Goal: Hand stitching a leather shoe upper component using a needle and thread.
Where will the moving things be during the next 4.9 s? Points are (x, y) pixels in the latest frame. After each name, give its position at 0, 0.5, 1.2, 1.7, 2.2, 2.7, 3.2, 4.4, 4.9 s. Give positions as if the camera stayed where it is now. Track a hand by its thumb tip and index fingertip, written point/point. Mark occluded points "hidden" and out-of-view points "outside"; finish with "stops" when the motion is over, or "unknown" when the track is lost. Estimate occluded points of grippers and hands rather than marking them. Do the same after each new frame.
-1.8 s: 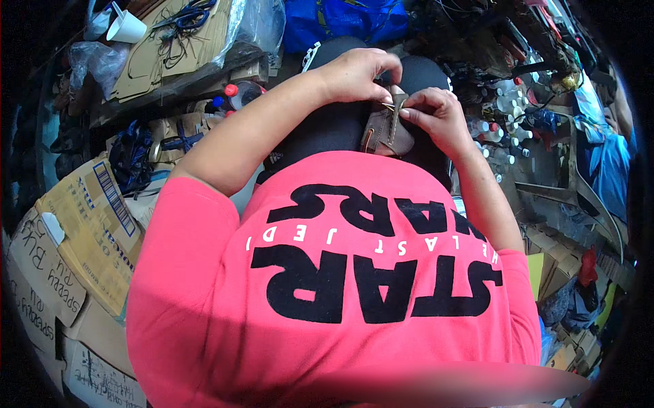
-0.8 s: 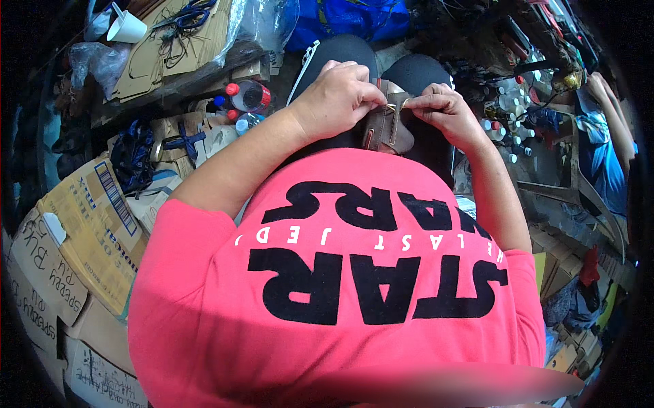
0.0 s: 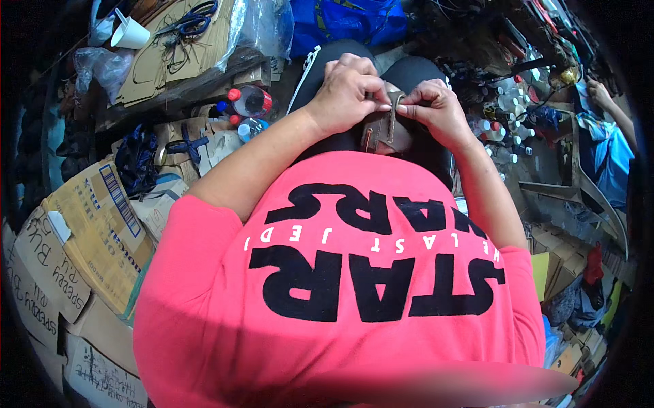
tan stitching thread: (395, 99) (392, 104) (392, 107) (380, 97) (384, 99) (399, 112) (403, 114) (391, 112) (382, 117)
steel sewing needle: hidden hidden hidden (294, 56) hidden hidden hidden hidden (387, 109)
steel sewing needle: hidden hidden hidden (459, 88) (450, 97) (441, 107) (431, 117) (403, 113) (401, 112)
left hand: (381, 100)/(377, 95) (362, 104)/(367, 103) (371, 105)/(372, 106) (280, 62)/(281, 67) (279, 51)/(279, 60) (377, 108)/(393, 93) (387, 108)/(395, 95) (389, 109)/(395, 95) (368, 105)/(375, 100)
right hand: (404, 106)/(408, 100) (411, 112)/(412, 111) (410, 112)/(412, 109) (470, 91)/(466, 90) (475, 90)/(472, 97) (409, 115)/(413, 103) (447, 130)/(441, 118) (408, 119)/(409, 113) (424, 118)/(407, 110)

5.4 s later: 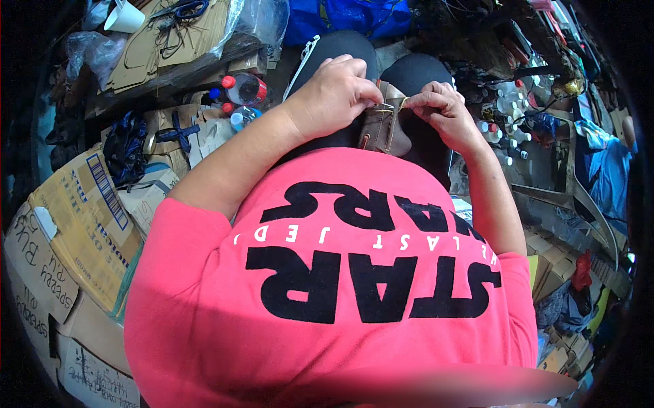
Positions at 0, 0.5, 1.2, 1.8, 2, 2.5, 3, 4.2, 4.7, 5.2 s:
tan stitching thread: (384, 110) (390, 104) (389, 101) (387, 102) (386, 101) (389, 97) (387, 100) (394, 102) stops
steel sewing needle: (387, 105) (384, 106) (384, 103) (384, 102) (391, 103) (408, 106) hidden (407, 106) (406, 99) (400, 106)
steel sewing needle: (400, 107) (398, 105) (397, 105) (396, 105) (392, 104) (378, 101) hidden hidden hidden hidden
left hand: (371, 104)/(379, 100) (361, 101)/(374, 100) (366, 102)/(376, 99) (364, 100)/(374, 94) (370, 101)/(375, 94) (366, 100)/(363, 94) (319, 94)/(330, 93) (379, 93)/(390, 81) (380, 98)/(391, 84) (382, 102)/(391, 88)
right hand: (424, 112)/(410, 106) (415, 115)/(404, 105) (409, 114)/(401, 102) (400, 114)/(400, 101) (396, 112)/(399, 100) (414, 112)/(419, 108) (444, 117)/(436, 111) (422, 115)/(419, 107) (420, 104)/(415, 96) (408, 109)/(408, 103)

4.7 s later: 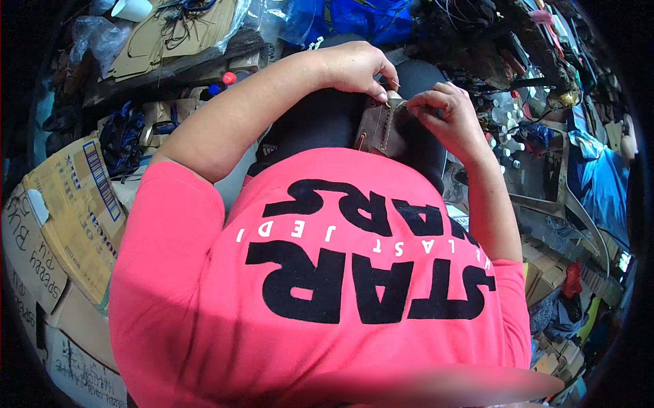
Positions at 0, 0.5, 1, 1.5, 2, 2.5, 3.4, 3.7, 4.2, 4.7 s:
left hand: (380, 101)/(391, 88) (382, 106)/(391, 93) (386, 101)/(396, 90) (361, 99)/(374, 92) (370, 102)/(379, 99) (359, 102)/(374, 99) (371, 94)/(379, 97) (356, 98)/(375, 96) (360, 100)/(379, 98) (361, 100)/(377, 96)
right hand: (419, 109)/(414, 101) (406, 114)/(406, 108) (406, 118)/(407, 111) (420, 120)/(403, 108) (418, 113)/(403, 105) (411, 117)/(399, 106) (408, 115)/(400, 104) (407, 116)/(400, 103) (408, 105)/(408, 99) (412, 105)/(412, 98)

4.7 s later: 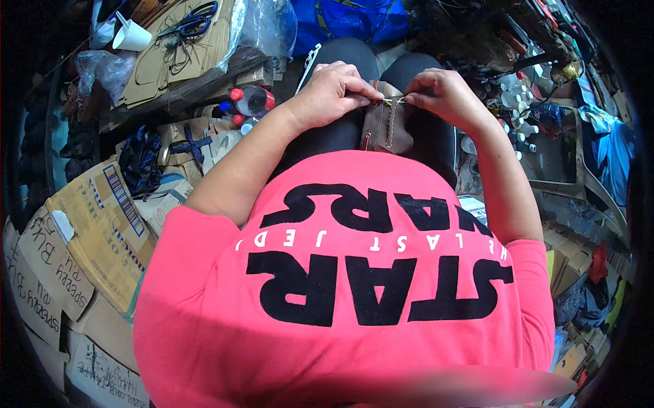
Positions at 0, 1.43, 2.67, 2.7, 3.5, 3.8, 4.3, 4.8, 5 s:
tan stitching thread: (392, 100) (389, 102) (387, 99) (387, 99) (388, 98) (390, 97) (384, 99) (378, 99) (384, 99)
steel sewing needle: (401, 99) hidden (379, 101) (379, 100) (382, 102) (360, 92) (324, 79) (288, 68) (275, 65)
steel sewing needle: (387, 99) hidden (402, 105) (402, 104) (401, 103) hidden hidden hidden hidden
left hand: (363, 101)/(378, 95) (354, 103)/(376, 101) (367, 101)/(361, 96) (368, 102)/(361, 97) (368, 102)/(364, 97) (368, 98)/(370, 93) (289, 88)/(289, 90) (260, 49)/(263, 62) (267, 54)/(273, 54)
right hand: (414, 99)/(413, 92) (419, 111)/(404, 102) (411, 112)/(405, 101) (410, 112)/(404, 101) (406, 108)/(413, 105) (409, 103)/(413, 101) (483, 112)/(482, 111) (495, 92)/(490, 98) (500, 90)/(495, 88)

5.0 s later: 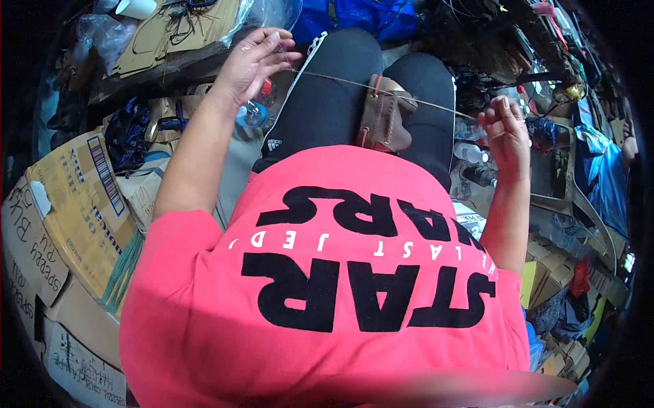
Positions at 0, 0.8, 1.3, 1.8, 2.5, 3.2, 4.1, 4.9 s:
brown leather shoe upper: (385, 116) (380, 118) (377, 117) (380, 115) (385, 118) (385, 118) (386, 122) (372, 138)
tan stitching thread: (388, 93) (369, 64) (382, 60) (373, 85) (394, 92) (355, 95) (377, 114) (370, 144)
left hand: (274, 33)/(280, 34) (356, 14)/(357, 12) outside (338, 76)/(338, 70) (471, 87)/(469, 84) (367, 47)/(384, 48) (386, 93)/(390, 89) (402, 140)/(401, 136)
right hand: (503, 100)/(498, 97) (382, 93)/(387, 79) (393, 93)/(399, 83) (400, 95)/(394, 78) (486, 69)/(493, 60) (400, 138)/(404, 131) (400, 136)/(404, 131) (434, 126)/(436, 119)

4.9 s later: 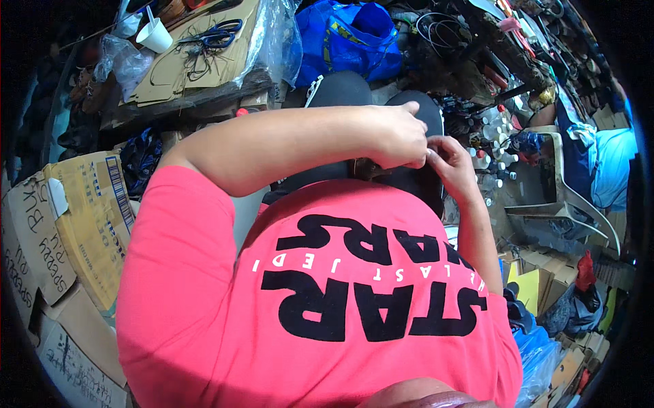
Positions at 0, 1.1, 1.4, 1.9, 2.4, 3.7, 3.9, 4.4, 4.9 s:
brown leather shoe upper: (370, 167) (376, 151) stops
tan stitching thread: (368, 173) (367, 156) (365, 157) (364, 158) (365, 160) (351, 106) (365, 129) (418, 148) (377, 135)
steel sewing needle: hidden hidden hidden hidden hidden (301, 67) (320, 82) (352, 111) (375, 135)
steel sewing needle: hidden hidden hidden hidden hidden (439, 121) (439, 133) (439, 154) hidden
left hand: (396, 166)/(395, 163) (354, 124)/(366, 124) (349, 123)/(367, 128) (356, 113)/(365, 119) (365, 128)/(367, 126) (278, 56)/(290, 61) (264, 58)/(266, 67) (349, 119)/(355, 119) (361, 130)/(366, 130)
right hand: (424, 152)/(424, 146) (395, 161)/(396, 141) (394, 162)/(394, 141) (395, 162)/(395, 140) (397, 164)/(397, 143) (467, 126)/(459, 119) (476, 128)/(468, 131) (445, 152)/(446, 141) (406, 164)/(407, 150)

